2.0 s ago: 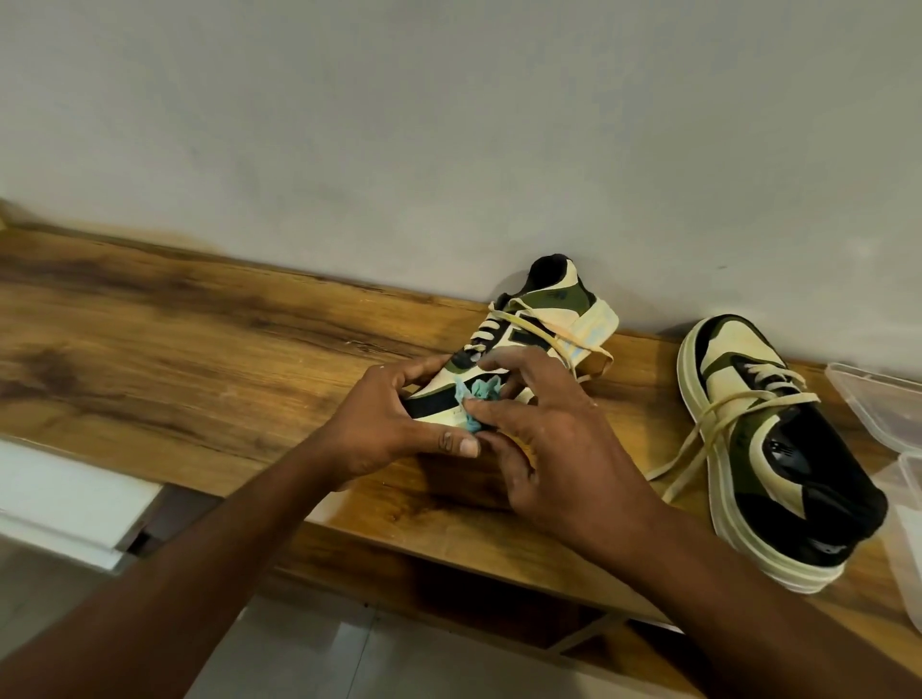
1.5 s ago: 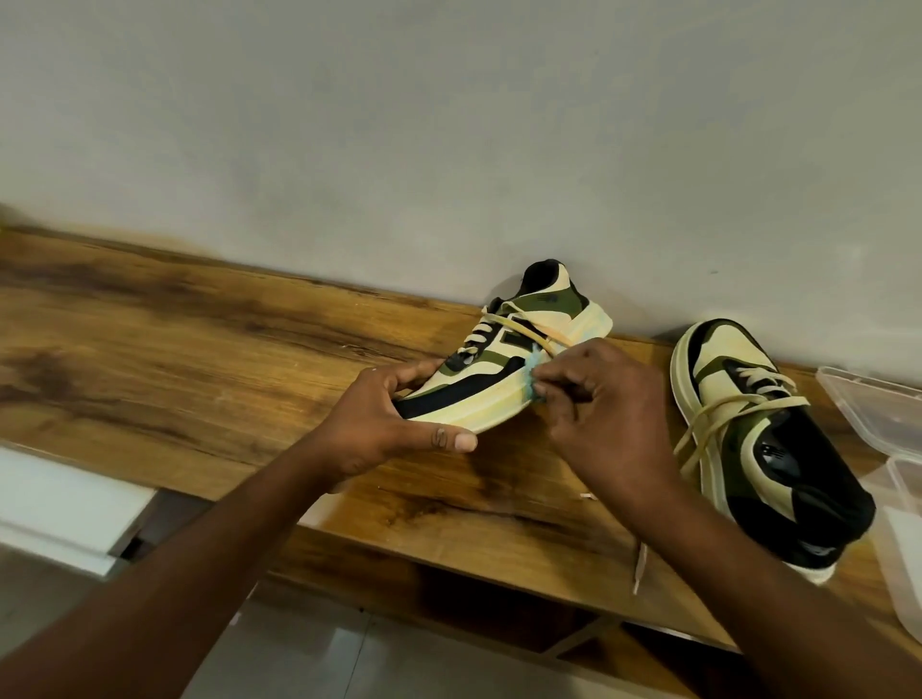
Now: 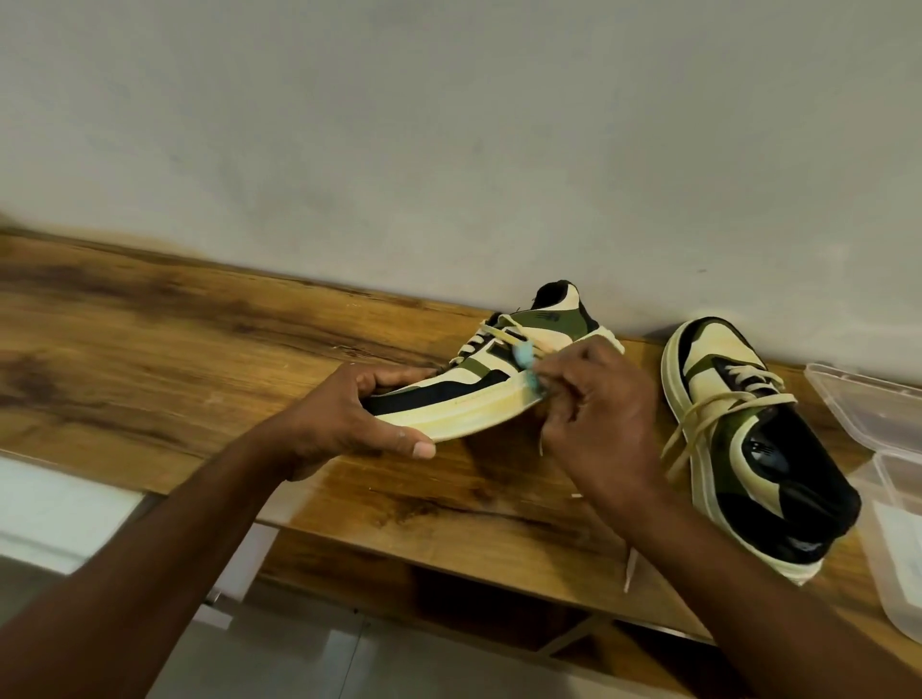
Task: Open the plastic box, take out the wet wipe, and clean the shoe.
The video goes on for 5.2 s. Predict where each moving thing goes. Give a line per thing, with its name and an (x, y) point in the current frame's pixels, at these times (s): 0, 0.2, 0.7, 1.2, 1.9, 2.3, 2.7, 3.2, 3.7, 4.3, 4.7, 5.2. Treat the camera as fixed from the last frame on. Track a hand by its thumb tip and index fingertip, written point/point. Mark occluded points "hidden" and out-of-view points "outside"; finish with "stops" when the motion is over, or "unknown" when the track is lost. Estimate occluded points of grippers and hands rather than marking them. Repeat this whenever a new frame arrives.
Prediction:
cream, green and black sneaker: (497, 363) (497, 360) (497, 362) (505, 359) (494, 350) (493, 347) (492, 351) (473, 356) (467, 371) stops
crumpled blue wet wipe: (527, 366) (526, 362) (533, 364) (462, 391) (552, 344) (539, 350) (568, 344) (564, 352) (528, 377) (559, 357) (513, 359) (508, 359)
left hand: (422, 453)/(440, 380) (426, 455)/(441, 377) (427, 461)/(439, 376) (453, 447)/(430, 340) (497, 402)/(484, 349) (496, 400)/(485, 349) (493, 399)/(483, 351) (469, 413)/(467, 360) (439, 417)/(446, 362) stops
right hand: (549, 385)/(534, 359) (539, 391)/(526, 365) (550, 381)/(542, 353) (474, 433)/(463, 400) (568, 360)/(566, 336) (548, 374)/(541, 351) (575, 357)/(570, 335) (568, 368)/(564, 343) (538, 415)/(527, 394) (563, 398)/(550, 374) (517, 406)/(510, 380) (509, 413)/(503, 384)

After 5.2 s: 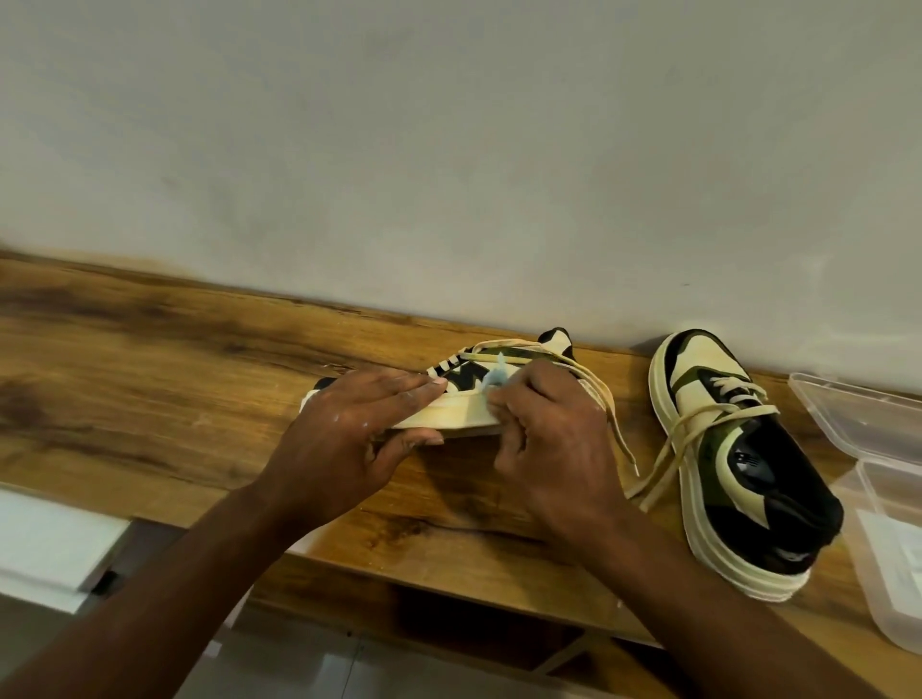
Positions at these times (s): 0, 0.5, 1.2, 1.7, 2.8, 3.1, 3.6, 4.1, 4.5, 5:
cream, green and black sneaker: (457, 389) (456, 390) (462, 387) (464, 385) (448, 379) (433, 378) (425, 388) (429, 388) (440, 387) (433, 377)
crumpled blue wet wipe: (497, 376) (496, 370) (581, 361) (580, 373) (591, 412) (571, 426) (578, 432) (529, 406) (503, 461) (469, 425)
left hand: (432, 433)/(436, 379) (436, 434)/(439, 380) (432, 428)/(438, 375) (431, 430)/(437, 374) (406, 420)/(417, 364) (380, 426)/(410, 357) (437, 434)/(410, 352) (485, 449)/(419, 357) (472, 485)/(424, 351) (468, 481)/(410, 353)
right hand: (498, 430)/(492, 401) (500, 407)/(488, 384) (584, 390)/(574, 373) (585, 398)/(579, 380) (591, 403)/(591, 399) (572, 410)/(569, 407) (577, 422)/(575, 423) (531, 411)/(527, 402) (502, 463)/(501, 458) (475, 452)/(474, 433)

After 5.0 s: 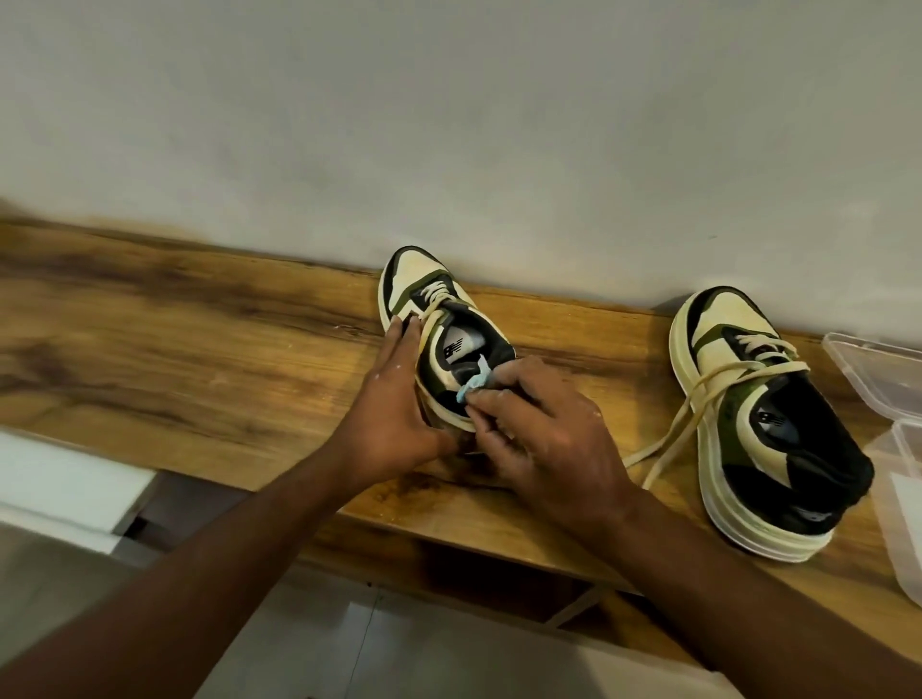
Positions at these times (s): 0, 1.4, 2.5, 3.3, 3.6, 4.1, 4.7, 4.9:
cream, green and black sneaker: (442, 334) (443, 335) (444, 336) (446, 334) (428, 339) (447, 348) (462, 345) (458, 335)
crumpled blue wet wipe: (477, 380) (507, 345) (527, 355) (549, 362) (499, 393) (498, 383) (408, 443) (407, 431)
left hand: (478, 438)/(419, 311) (473, 436)/(416, 305) (498, 440)/(395, 302) (491, 426)/(443, 336) (505, 415)/(425, 330) (451, 399)/(432, 360) (433, 387)/(435, 363) (424, 375)/(430, 360)
right hand: (483, 408)/(482, 389) (515, 372)/(512, 359) (553, 361)/(550, 344) (560, 375)/(563, 361) (505, 422)/(501, 415) (521, 399)/(520, 380) (429, 465)/(426, 445) (440, 443)/(439, 423)

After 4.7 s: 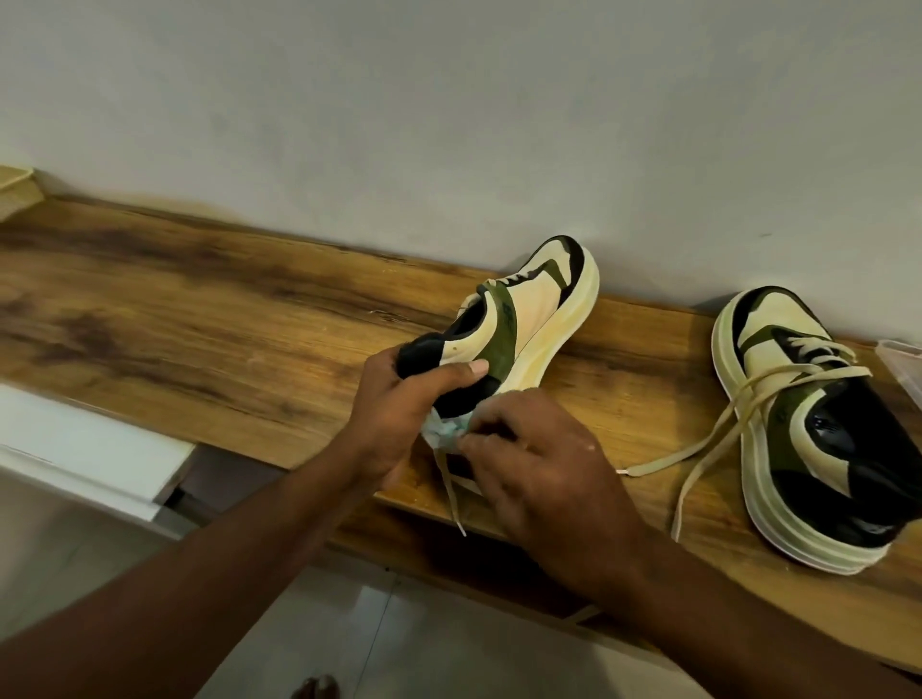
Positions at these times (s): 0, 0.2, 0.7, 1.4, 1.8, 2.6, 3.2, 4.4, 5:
cream, green and black sneaker: (504, 334) (501, 324) (492, 327) (511, 321) (508, 322) (526, 340) (529, 340) (527, 346) (521, 348)
crumpled blue wet wipe: (449, 429) (449, 418) (522, 361) (472, 403) (456, 410) (510, 346) (490, 353) (491, 364) (516, 356)
left hand: (474, 375)/(476, 351) (465, 363)/(471, 348) (458, 349)/(459, 333) (482, 353)/(480, 338) (480, 344)/(474, 336) (485, 364)/(479, 350) (477, 350)/(482, 345) (470, 349)/(479, 353) (453, 343)/(461, 343)
right hand: (470, 452)/(468, 432) (482, 431)/(482, 411) (512, 399)/(514, 376) (477, 448)/(472, 422) (475, 454)/(470, 418) (535, 362)/(537, 341) (510, 385)/(506, 365) (502, 400)/(499, 380) (520, 396)/(519, 377)

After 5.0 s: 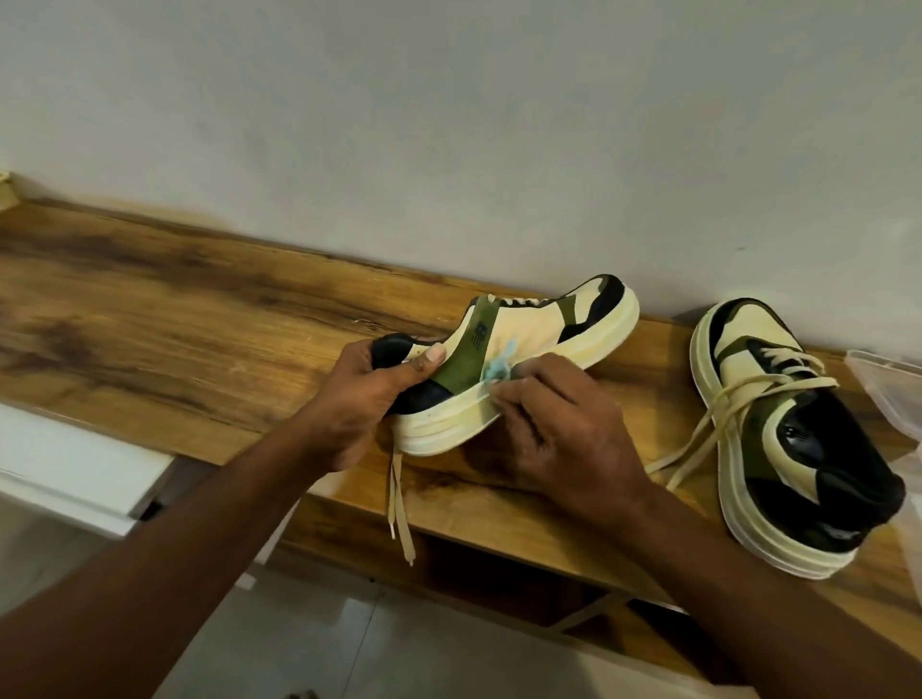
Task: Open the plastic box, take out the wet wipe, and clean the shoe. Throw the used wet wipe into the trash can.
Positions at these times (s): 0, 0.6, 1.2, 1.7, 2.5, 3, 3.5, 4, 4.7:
cream, green and black sneaker: (504, 359) (501, 361) (520, 379) (567, 381) (605, 386) stops
crumpled blue wet wipe: (498, 368) (503, 371) (613, 339) (618, 364) (682, 329) (677, 311) (498, 281) (154, 285) outside
left hand: (436, 354)/(445, 354) (432, 360)/(443, 346) (490, 383)/(483, 352) (619, 427)/(557, 354) (695, 499)/(613, 355) (605, 352)/(576, 311) (481, 284)/(481, 255) (141, 306)/(138, 280) outside
right hand: (503, 406)/(502, 388) (500, 415)/(499, 400) (600, 360)/(603, 350) (628, 360)/(621, 354) (672, 362)/(675, 345) (683, 340)/(685, 315) (510, 298)/(511, 263) (161, 317)/(144, 274) outside

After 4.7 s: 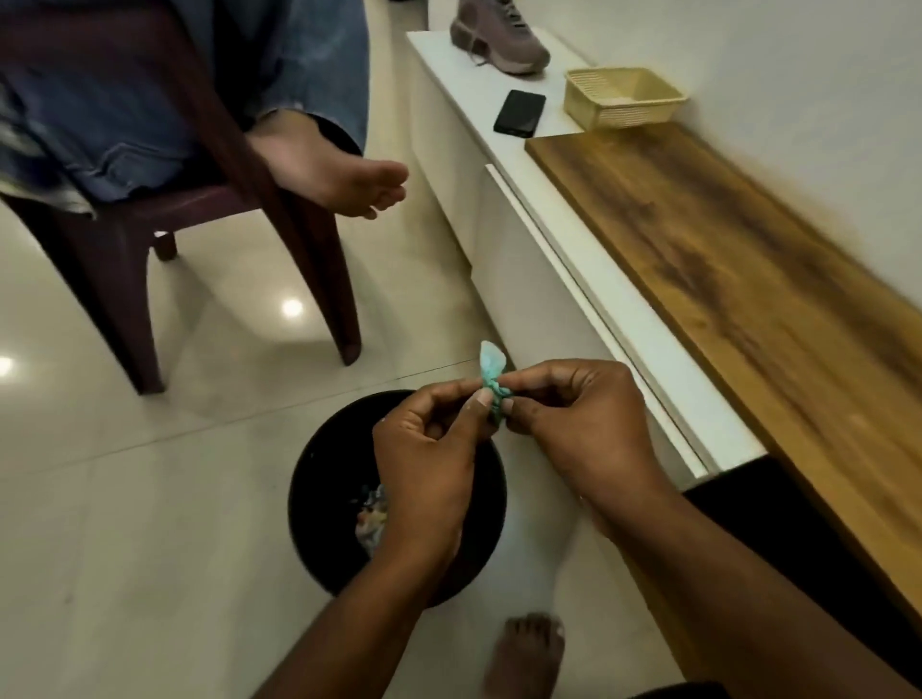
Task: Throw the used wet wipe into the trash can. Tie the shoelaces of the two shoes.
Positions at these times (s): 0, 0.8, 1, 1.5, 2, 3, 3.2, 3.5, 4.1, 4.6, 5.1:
left hand: (481, 398)/(484, 386) (390, 504)/(383, 486) (421, 487)/(403, 458) (573, 435)/(537, 338) outside unknown
right hand: (504, 404)/(499, 381) (411, 524)/(392, 489) (427, 513)/(430, 458) (599, 430)/(671, 361) outside unknown

